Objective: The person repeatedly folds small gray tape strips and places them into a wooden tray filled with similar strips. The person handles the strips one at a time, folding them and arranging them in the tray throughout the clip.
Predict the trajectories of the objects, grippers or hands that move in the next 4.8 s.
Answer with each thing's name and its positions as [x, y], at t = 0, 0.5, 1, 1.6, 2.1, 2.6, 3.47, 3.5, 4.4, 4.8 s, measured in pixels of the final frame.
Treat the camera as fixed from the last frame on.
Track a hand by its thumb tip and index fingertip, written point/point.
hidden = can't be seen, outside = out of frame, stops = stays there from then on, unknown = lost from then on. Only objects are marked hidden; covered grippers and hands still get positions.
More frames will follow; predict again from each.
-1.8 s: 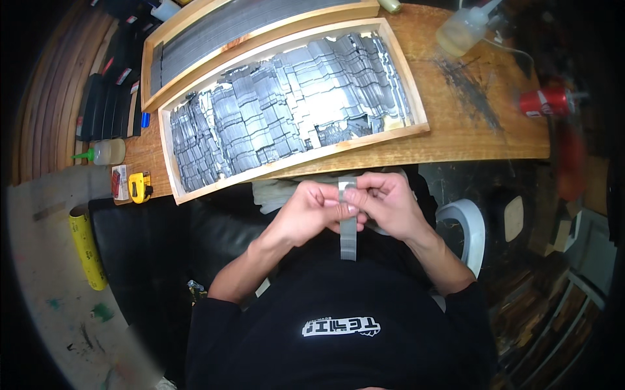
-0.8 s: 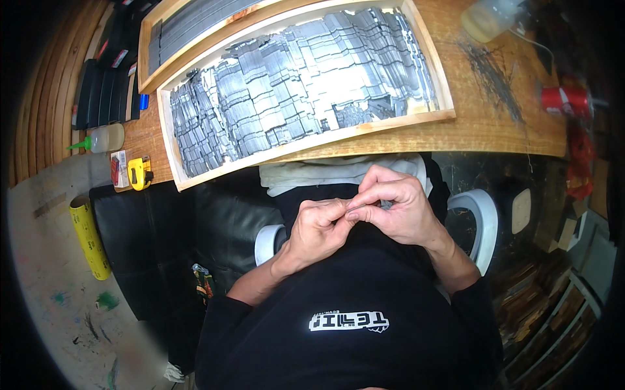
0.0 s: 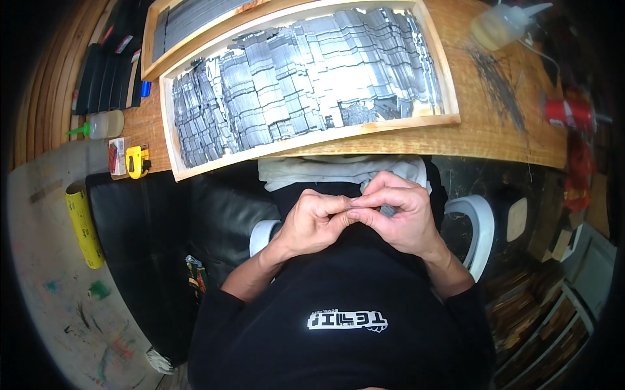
gray segmented strip: [349, 208] [348, 208] [347, 211] [351, 209] [355, 207] [352, 204] [380, 148] [380, 144] [348, 203] [358, 211]
left hand: [361, 215]/[361, 210] [355, 213]/[361, 203] [356, 217]/[363, 206] [357, 215]/[363, 200] [357, 213]/[365, 199] [357, 210]/[362, 198] [390, 151]/[403, 134] [385, 145]/[400, 130] [359, 206]/[366, 198] [366, 197]/[372, 198]
right hand: [351, 215]/[353, 203] [349, 216]/[354, 205] [349, 218]/[349, 207] [353, 215]/[358, 205] [359, 212]/[363, 203] [358, 205]/[359, 198] [393, 154]/[390, 142] [389, 151]/[385, 138] [352, 207]/[352, 198] [357, 187]/[351, 183]

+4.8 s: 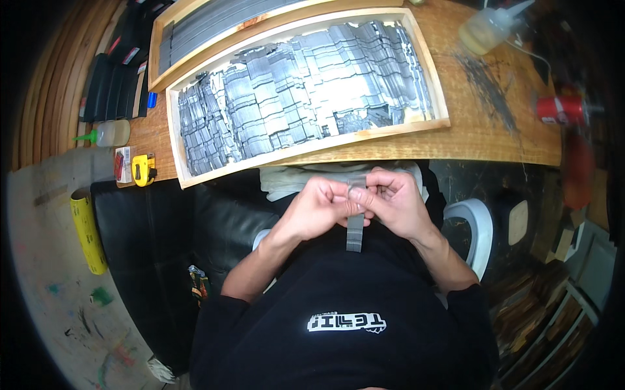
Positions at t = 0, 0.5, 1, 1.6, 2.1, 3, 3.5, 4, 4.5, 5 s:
gray segmented strip: [355, 216] [352, 201] [373, 211] [381, 211] [391, 210] [382, 206] [374, 198] [366, 216] [358, 205] [257, 106]
left hand: [364, 203]/[369, 204] [357, 187]/[362, 185] [368, 201]/[372, 198] [388, 216]/[391, 206] [393, 226]/[395, 191] [389, 193]/[392, 190] [381, 187]/[384, 185] [374, 202]/[379, 200] [366, 194]/[372, 192] [302, 155]/[258, 83]
right hand: [354, 193]/[348, 189] [366, 201]/[372, 186] [372, 223]/[387, 214] [383, 217]/[399, 216] [386, 219]/[401, 220] [377, 242]/[395, 241] [371, 232]/[386, 231] [365, 184]/[357, 185] [362, 184]/[354, 181] [269, 138]/[261, 121]

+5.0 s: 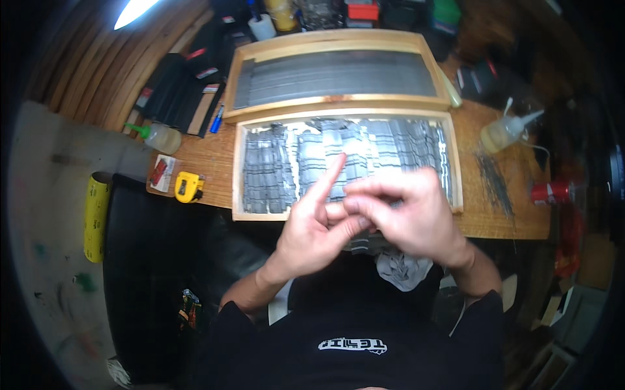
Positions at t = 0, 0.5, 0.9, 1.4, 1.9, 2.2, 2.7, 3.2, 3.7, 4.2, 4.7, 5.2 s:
gray segmented strip: [326, 159] [276, 74] [261, 77] [263, 76] [256, 79] [251, 83] stops
left hand: [366, 220]/[338, 155] [276, 159]/[249, 125] [294, 132]/[271, 98] [295, 121]/[274, 95] [288, 116]/[270, 95] [262, 110]/[242, 94] [245, 106]/[232, 100] [250, 108]/[230, 96] [237, 111]/[221, 100] [366, 231]/[373, 204] [384, 236]/[392, 208] [385, 234]/[393, 208]
right hand: [353, 204]/[349, 190] [265, 42]/[266, 43] [262, 52]/[262, 52] [278, 43]/[283, 45] [262, 61]/[265, 72] [238, 40]/[245, 53] [228, 48]/[241, 60] [221, 50]/[236, 65] [244, 39]/[253, 55] [378, 123]/[369, 118] [393, 127]/[373, 115] [373, 129]/[368, 124]

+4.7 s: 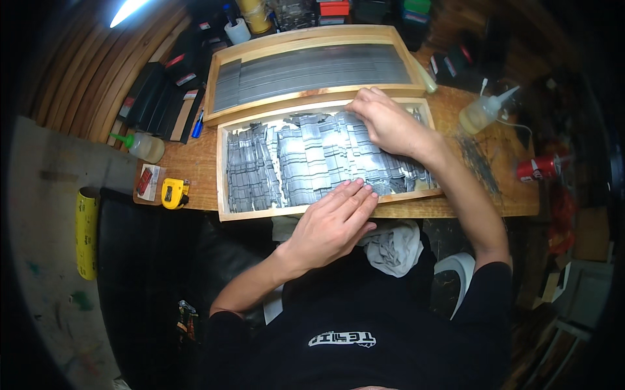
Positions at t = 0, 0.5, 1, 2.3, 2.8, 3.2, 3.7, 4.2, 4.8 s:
gray segmented strip: hidden hidden [355, 151] [350, 154] [345, 157] [321, 163] [332, 157] [325, 154] [324, 163]
left hand: [370, 224]/[376, 194] [371, 221]/[376, 195] [375, 221]/[378, 196] [348, 151]/[329, 118] [341, 134]/[344, 130] [310, 139]/[318, 134] [326, 141]/[331, 133] [317, 138]/[323, 129] [306, 139]/[318, 133]
right hand: [369, 117]/[349, 107] [350, 120]/[345, 116] [357, 122]/[348, 116] [349, 115]/[353, 116] [370, 139]/[375, 141] [356, 150]/[364, 160] [347, 160]/[355, 154] [347, 171]/[347, 155] [355, 206]/[350, 197]

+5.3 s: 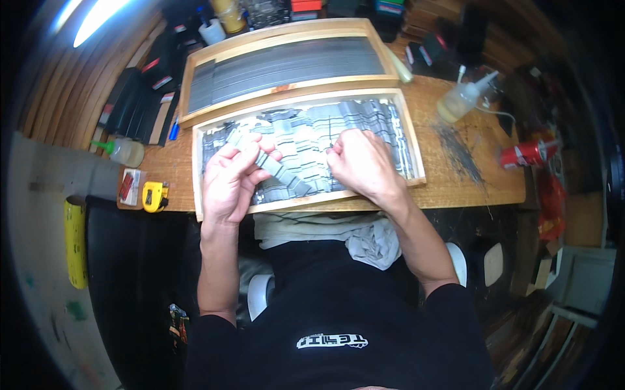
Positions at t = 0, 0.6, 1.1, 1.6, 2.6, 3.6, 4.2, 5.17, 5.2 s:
gray segmented strip: [270, 165] [279, 170] [277, 171] [278, 172] [267, 178] [345, 253] [365, 243] [364, 261] [364, 261]
left hand: [249, 145]/[259, 133] [262, 151]/[269, 140] [258, 152]/[266, 139] [259, 152]/[266, 141] [249, 158]/[261, 149] [345, 241]/[349, 232] [370, 229]/[373, 224] [371, 251]/[373, 249] [372, 252]/[374, 249]
right hand: [335, 152]/[343, 160] [304, 174]/[312, 169] [315, 206]/[309, 190] [320, 192]/[313, 184] [321, 149]/[331, 154] [363, 295]/[361, 279] [358, 289]/[360, 276] [450, 226]/[422, 225] [450, 225]/[422, 225]

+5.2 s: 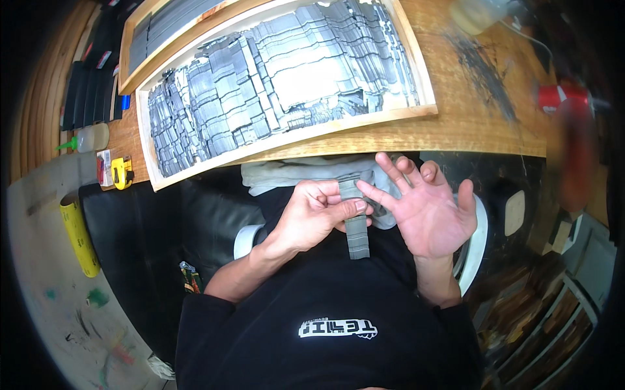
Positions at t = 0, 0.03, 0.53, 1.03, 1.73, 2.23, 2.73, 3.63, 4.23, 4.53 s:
gray segmented strip: [354, 216] [355, 217] [357, 223] [350, 210] [352, 194] [361, 196] [365, 217] [361, 211] [361, 205] [348, 182]
light gray cloth rag: [332, 172] [332, 172] [332, 172] [332, 172] [332, 172] [381, 190] [372, 183] [360, 172] [361, 170] [371, 182]
left hand: [364, 205]/[369, 200] [365, 206]/[369, 201] [367, 207]/[371, 203] [355, 193]/[363, 185] [362, 205]/[367, 196] [369, 205]/[373, 197] [368, 213]/[375, 209] [368, 223]/[374, 216] [371, 211]/[375, 205] [358, 187]/[358, 170]
right hand: [474, 183]/[432, 180] [473, 183]/[432, 180] [470, 172]/[428, 176] [372, 249]/[395, 218] [383, 225]/[388, 215] [411, 191]/[392, 180] [364, 185]/[369, 179] [373, 162]/[371, 168] [370, 170]/[369, 170] [412, 143]/[389, 139]

